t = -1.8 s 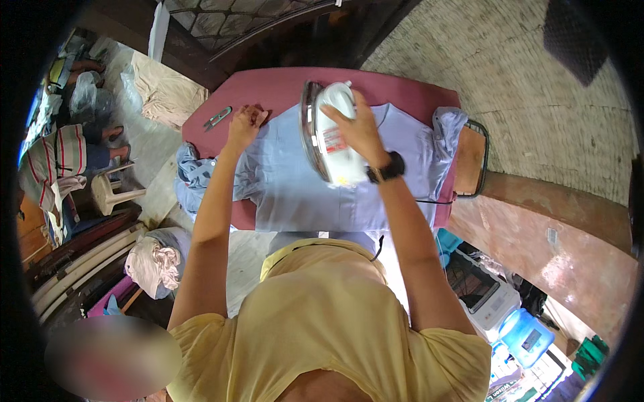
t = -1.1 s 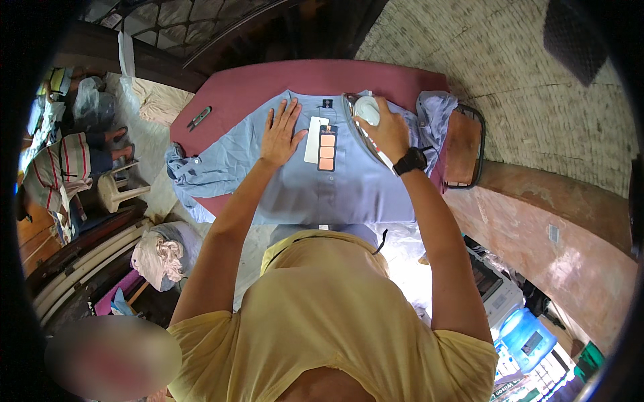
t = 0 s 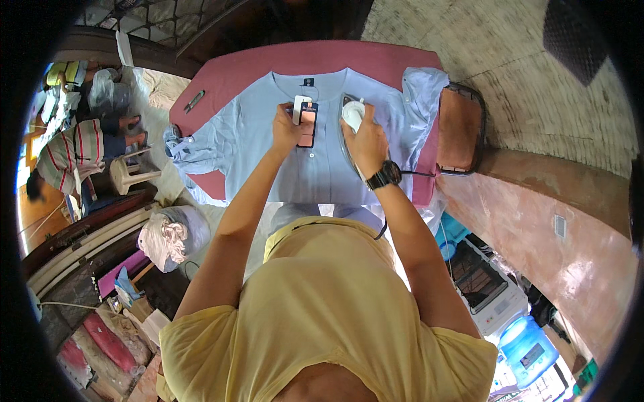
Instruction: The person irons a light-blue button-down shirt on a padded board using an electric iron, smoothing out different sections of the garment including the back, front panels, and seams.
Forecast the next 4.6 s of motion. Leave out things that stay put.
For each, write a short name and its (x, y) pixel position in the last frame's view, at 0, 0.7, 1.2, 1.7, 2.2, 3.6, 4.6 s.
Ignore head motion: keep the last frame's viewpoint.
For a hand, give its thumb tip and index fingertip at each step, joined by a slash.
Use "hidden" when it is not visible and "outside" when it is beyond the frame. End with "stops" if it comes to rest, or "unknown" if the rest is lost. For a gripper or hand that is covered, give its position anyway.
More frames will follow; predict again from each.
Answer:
white electric iron: (356, 131) (337, 146) (340, 145) (378, 165) (375, 144) (265, 129) (273, 154)
bunch of garment hang tags: (305, 123) (284, 70) stops
left hand: (310, 120)/(292, 105) (323, 103)/(322, 99) (299, 97)/(309, 88) (341, 131)/(345, 112) (316, 124)/(318, 108) (235, 106)/(233, 104) (256, 136)/(257, 117)
right hand: (344, 123)/(365, 108) (324, 146)/(343, 125) (328, 140)/(347, 122) (365, 158)/(388, 147) (367, 124)/(394, 118) (245, 108)/(262, 88) (264, 128)/(288, 120)

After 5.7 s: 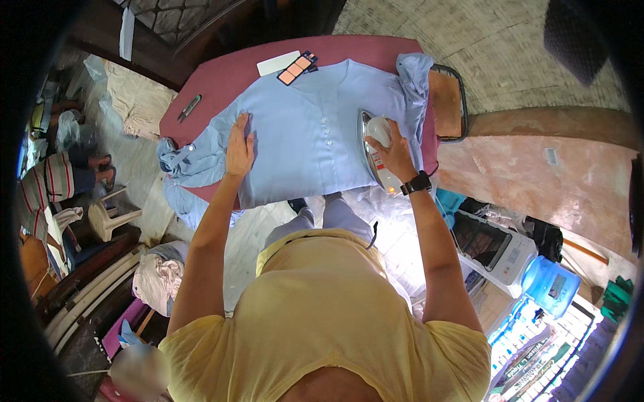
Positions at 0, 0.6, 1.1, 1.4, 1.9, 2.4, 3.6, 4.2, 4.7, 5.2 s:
white electric iron: (380, 151) (372, 112) (438, 150) (458, 112) (447, 107) (453, 111) stops
light-blue button-down shirt: (322, 136) (322, 136) (322, 136) (322, 136) (310, 144) (322, 148) (278, 133) (296, 134) (280, 133) (280, 133)
left hand: (251, 133)/(246, 115) (251, 135)/(246, 117) (250, 129)/(243, 113) (268, 103)/(263, 87) (241, 105)/(235, 96) (199, 133)/(195, 129) (360, 141)/(364, 131) (293, 75)/(290, 63) (341, 87)/(335, 65) (362, 102)/(366, 84)
right hand: (367, 138)/(384, 120) (360, 91)/(380, 79) (435, 129)/(447, 120) (455, 89)/(469, 87) (448, 75)/(465, 74) (418, 63)/(426, 57) (402, 86)/(409, 81) (352, 79)/(354, 61) (364, 100)/(369, 79) (385, 127)/(395, 110)

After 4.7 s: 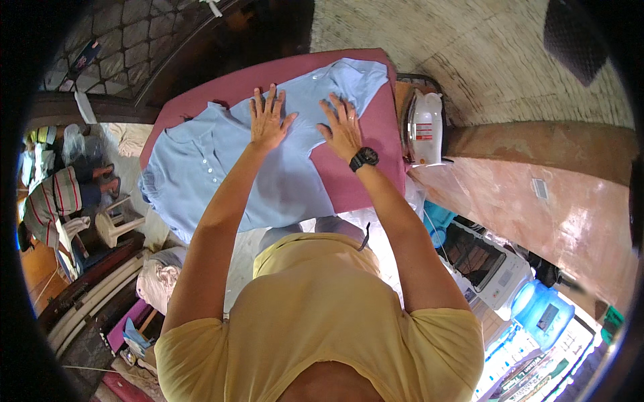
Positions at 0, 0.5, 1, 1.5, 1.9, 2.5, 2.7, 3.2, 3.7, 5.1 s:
small black device: hidden hidden hidden hidden hidden hidden hidden (494, 269) (271, 251) hidden
left hand: (296, 114)/(288, 91) (320, 128)/(324, 107) (296, 212)/(302, 201) (286, 245)/(290, 240) (310, 257)/(308, 252) (290, 285)/(289, 287) (294, 274)/(289, 269) (319, 267)/(314, 257) (282, 263)/(269, 233) (267, 271)/(267, 268)
right hand: (320, 127)/(323, 104) (343, 154)/(353, 136) (359, 237)/(369, 232) (389, 239)/(397, 237) (487, 239)/(490, 239) (495, 217)/(496, 213) (505, 222)/(507, 220) (491, 263)/(499, 271) (267, 255)/(270, 234) (273, 269)/(268, 263)

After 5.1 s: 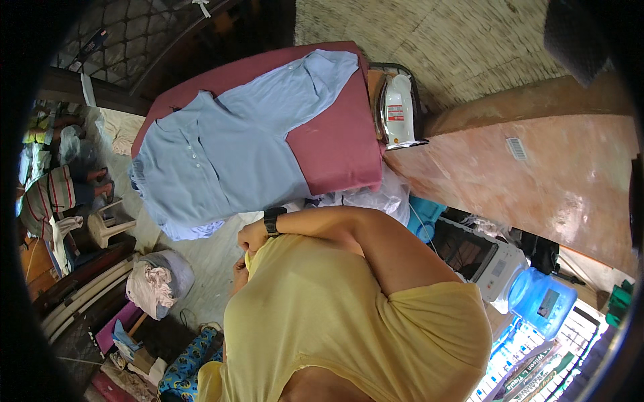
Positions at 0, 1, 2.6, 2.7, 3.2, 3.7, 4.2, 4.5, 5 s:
white electric iron: (397, 111) (397, 111) (397, 111) (397, 111) (396, 104) (361, 98) (283, 94) (278, 90) (265, 105)
left hand: (249, 262)/(250, 259) (240, 254)/(239, 258) (279, 128)/(276, 116) (274, 126)/(270, 115) (251, 94)/(246, 85) (284, 79)/(277, 75) (271, 74)/(270, 74) (247, 94)/(238, 93) (235, 95)/(228, 97)
right hand: (254, 256)/(249, 251) (241, 251)/(238, 246) (295, 109)/(292, 97) (295, 108)/(292, 96) (394, 93)/(416, 98) (363, 83)/(372, 97) (279, 83)/(299, 90) (269, 78)/(290, 80) (255, 107)/(275, 100)

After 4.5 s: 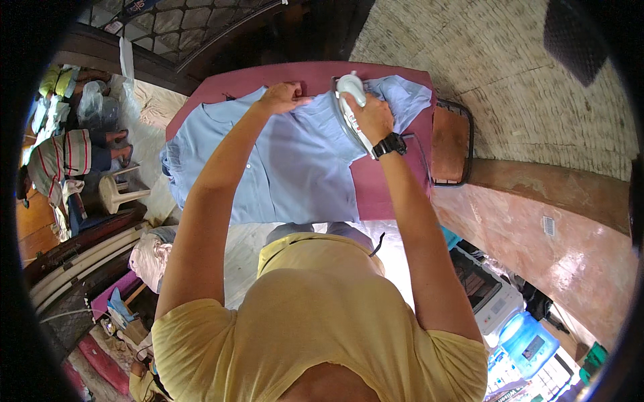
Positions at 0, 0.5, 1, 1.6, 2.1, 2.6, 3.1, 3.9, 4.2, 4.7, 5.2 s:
white electric iron: (353, 113) (337, 124) (309, 103) (314, 117) (294, 105) (350, 139) (372, 162) (299, 111) (369, 136) (355, 117) (356, 143)
left hand: (307, 98)/(296, 94) (294, 96)/(283, 97) (275, 101)/(268, 98) (267, 101)/(262, 95) (352, 190)/(358, 181) (345, 194)/(350, 191) (297, 138)/(301, 129) (260, 94)/(262, 86) (291, 104)/(281, 99) (291, 100)/(279, 99) (288, 96)/(278, 99)
right hand: (344, 95)/(360, 99) (324, 123)/(341, 116) (292, 98)/(314, 96) (301, 119)/(319, 110) (278, 103)/(300, 94) (334, 131)/(352, 127) (361, 164)/(373, 153) (282, 104)/(302, 103) (354, 126)/(367, 127) (345, 102)/(360, 108) (344, 142)/(357, 133)

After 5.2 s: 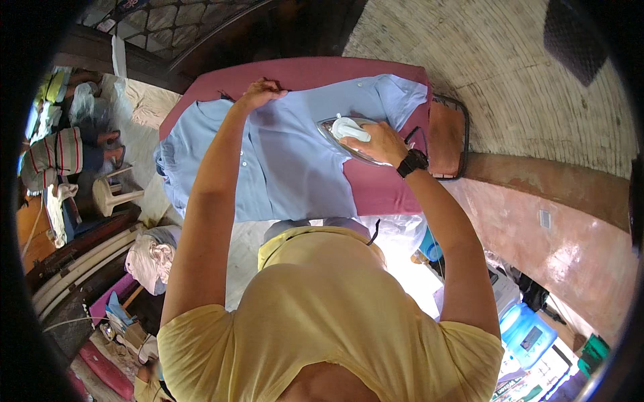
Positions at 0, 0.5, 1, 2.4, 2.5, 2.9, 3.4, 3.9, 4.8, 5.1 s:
white electric iron: (354, 139) (314, 109) (364, 134) (311, 107) (306, 101) (315, 112) (354, 104) (334, 97) (319, 112) (409, 166)
left hand: (285, 92)/(275, 95) (270, 79)/(273, 80) (269, 71)/(270, 82) (272, 74)/(267, 77) (271, 75)/(267, 77) (270, 73)/(265, 79) (273, 73)/(266, 78) (270, 74)/(264, 77) (269, 71)/(267, 81) (278, 82)/(271, 85)
right hand: (343, 138)/(355, 129) (294, 103)/(311, 104) (350, 125)/(363, 126) (299, 103)/(315, 101) (292, 99)/(309, 97) (304, 109)/(323, 109) (346, 90)/(361, 100) (317, 86)/(332, 93) (304, 103)/(317, 103) (406, 141)/(411, 154)

